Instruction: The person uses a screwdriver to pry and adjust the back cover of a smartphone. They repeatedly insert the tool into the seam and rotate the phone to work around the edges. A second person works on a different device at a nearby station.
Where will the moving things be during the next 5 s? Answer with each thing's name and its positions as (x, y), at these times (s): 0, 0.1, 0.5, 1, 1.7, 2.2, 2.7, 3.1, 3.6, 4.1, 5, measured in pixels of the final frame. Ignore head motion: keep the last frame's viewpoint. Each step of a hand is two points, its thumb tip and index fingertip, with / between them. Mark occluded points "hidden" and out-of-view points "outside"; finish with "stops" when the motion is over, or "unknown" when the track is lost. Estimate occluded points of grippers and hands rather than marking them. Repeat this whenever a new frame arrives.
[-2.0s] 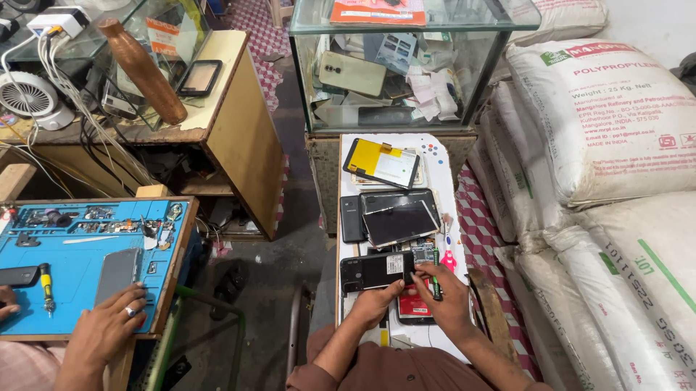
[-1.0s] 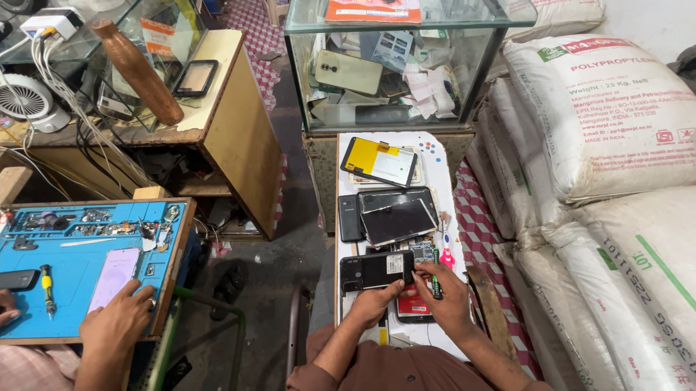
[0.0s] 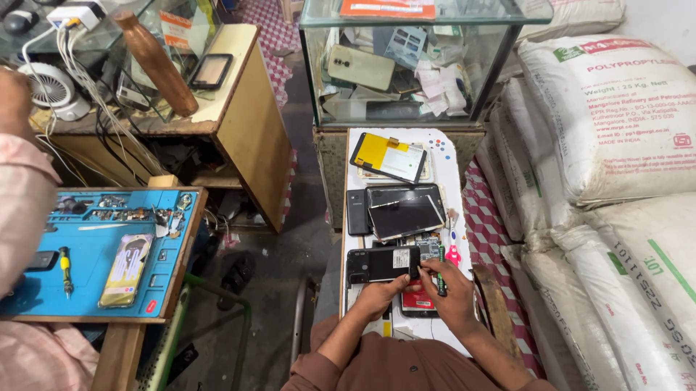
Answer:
black smartphone with white sticker: (384, 264) (383, 263) (378, 263) (384, 264) (379, 266) (377, 269) (382, 269) (380, 269) (374, 268) (376, 264) (361, 260)
green and black screwdriver: (440, 278) (439, 276) (431, 268) (423, 278) (422, 275) (425, 276) (434, 277) (448, 272) (455, 269) (457, 263) (440, 246)
left hand: (406, 276)/(414, 269) (406, 275)/(414, 268) (401, 273)/(410, 269) (406, 278)/(410, 284) (404, 277)/(412, 276) (403, 279)/(411, 278) (406, 282)/(414, 282) (406, 280)/(415, 273) (401, 277)/(410, 265) (402, 273)/(410, 262) (379, 270)/(390, 260)
right hand: (423, 274)/(424, 261) (421, 273)/(423, 260) (415, 269)/(416, 260) (411, 276)/(411, 269) (412, 280)/(410, 271) (413, 282)/(413, 273) (422, 284)/(423, 277) (429, 278)/(432, 276) (435, 271)/(443, 268) (439, 269)/(448, 267) (432, 259)/(431, 258)

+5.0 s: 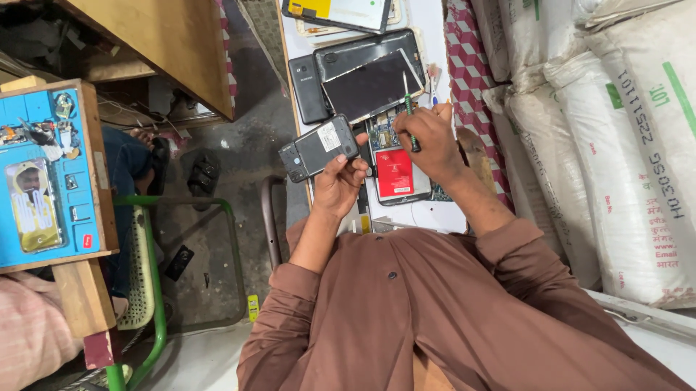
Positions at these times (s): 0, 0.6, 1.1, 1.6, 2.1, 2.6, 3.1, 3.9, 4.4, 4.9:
black smartphone with white sticker: (319, 148) (320, 150) (325, 151) (333, 156) (337, 152) (337, 158) (338, 159) (349, 167) stops
green and black screwdriver: (410, 113) (408, 116) (427, 106) (458, 127) (405, 150) (385, 166) (386, 166) (397, 163) stops
left hand: (341, 156)/(354, 140) (344, 157)/(356, 141) (352, 159)/(363, 142) (366, 161)/(375, 143) (370, 160)/(376, 163) (369, 162)/(379, 166) (376, 168)/(383, 166) (380, 170)/(384, 162) (381, 171)/(388, 166) (379, 169)/(388, 166)
right hand: (403, 132)/(400, 131) (399, 133)/(396, 131) (406, 125)/(410, 118) (439, 134)/(431, 126) (378, 166)/(380, 144) (371, 175)/(361, 164) (380, 176)/(365, 165) (374, 171)/(375, 150) (375, 172)/(373, 150) (378, 178)/(373, 151)

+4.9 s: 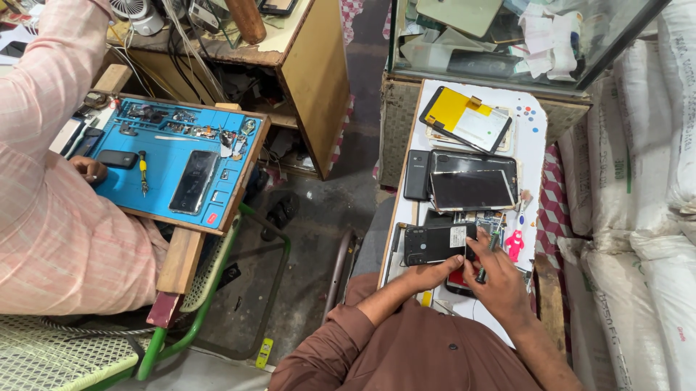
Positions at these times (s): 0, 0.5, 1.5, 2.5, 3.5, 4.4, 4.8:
green and black screwdriver: (488, 254) (485, 254) (486, 262) (483, 262) (499, 275) (492, 269) (489, 274)
right hand: (464, 263)/(470, 238) (466, 265)/(466, 241) (474, 269)/(467, 250) (472, 267)/(465, 249) (471, 275)/(477, 262) (481, 278)/(468, 262) (477, 279)/(466, 263)

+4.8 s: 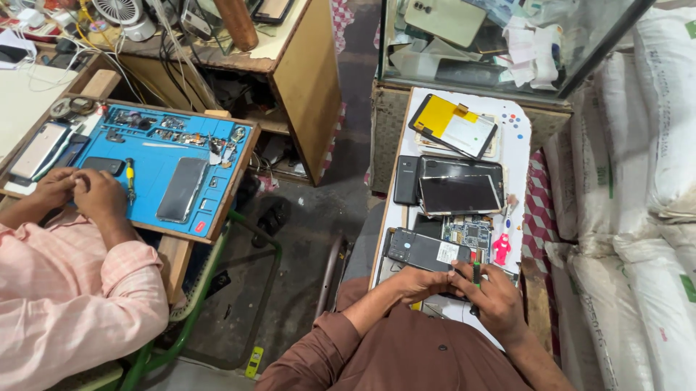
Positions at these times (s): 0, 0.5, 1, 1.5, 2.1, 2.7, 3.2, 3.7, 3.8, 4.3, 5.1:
left hand: (450, 275)/(460, 271) (448, 273)/(462, 270) (450, 272)/(462, 271) (450, 271)/(459, 276) (457, 280)/(469, 289) (454, 274)/(465, 283) (453, 281)/(463, 289) (449, 283)/(460, 273) (448, 282)/(460, 267) (449, 287)/(458, 289) (449, 276)/(464, 277)
right hand: (465, 285)/(453, 269) (466, 287)/(452, 270) (462, 287)/(449, 267) (460, 285)/(445, 268) (460, 283)/(463, 265) (454, 288)/(458, 271) (452, 292)/(456, 276) (451, 293)/(458, 278) (452, 293)/(459, 278) (454, 294)/(459, 281) (454, 282)/(471, 248)

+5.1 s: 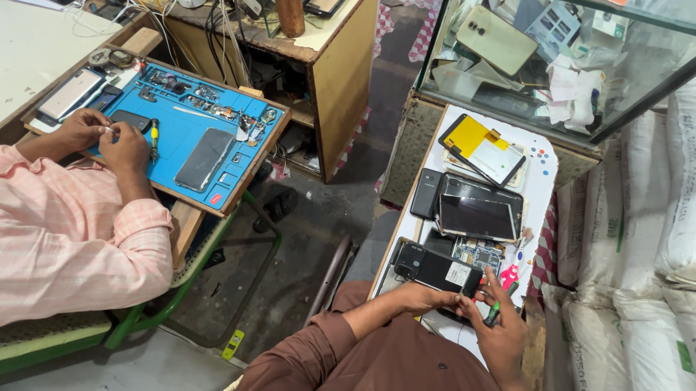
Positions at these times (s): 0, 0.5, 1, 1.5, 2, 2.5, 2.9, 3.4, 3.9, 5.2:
green and black screwdriver: (499, 306) (495, 301) (498, 301) (487, 298) (488, 294) (486, 285) (497, 291) (494, 293) (489, 293) (488, 293)
left hand: (459, 296)/(473, 300) (457, 298)/(470, 301) (459, 295)/(473, 286) (457, 297)/(471, 296) (455, 295)/(467, 296) (448, 287)/(463, 288) (454, 294)/(471, 301) (455, 291)/(471, 302) (457, 290)/(470, 293) (457, 300)/(463, 303)
right hand: (467, 302)/(490, 271) (464, 298)/(486, 270) (460, 307)/(479, 278) (473, 316)/(469, 283) (475, 311)/(471, 283) (462, 302)/(468, 278) (458, 305)/(475, 279) (466, 301)/(472, 279) (469, 303)/(473, 276) (459, 297)/(470, 274)

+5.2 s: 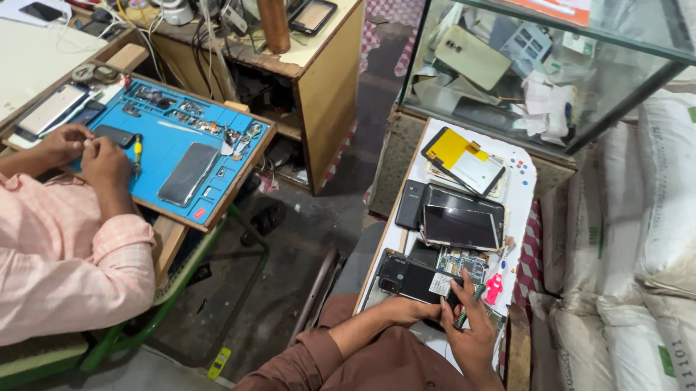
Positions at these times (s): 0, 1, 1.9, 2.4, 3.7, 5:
black smartphone with white sticker: (420, 281) (416, 269) (430, 289) (447, 288) (432, 259) (445, 250)
green and black screwdriver: (472, 301) (499, 310) (489, 307) (492, 306) (507, 323) (476, 333)
left hand: (444, 309)/(450, 312) (447, 292)/(462, 288) (435, 319)/(453, 310) (442, 317)/(456, 307) (435, 286)/(437, 268) (447, 274)/(450, 265)
right hand: (444, 306)/(454, 283) (489, 301)/(480, 290) (461, 301)/(464, 291) (466, 299)/(471, 290) (500, 322)/(507, 305) (466, 329)/(473, 308)

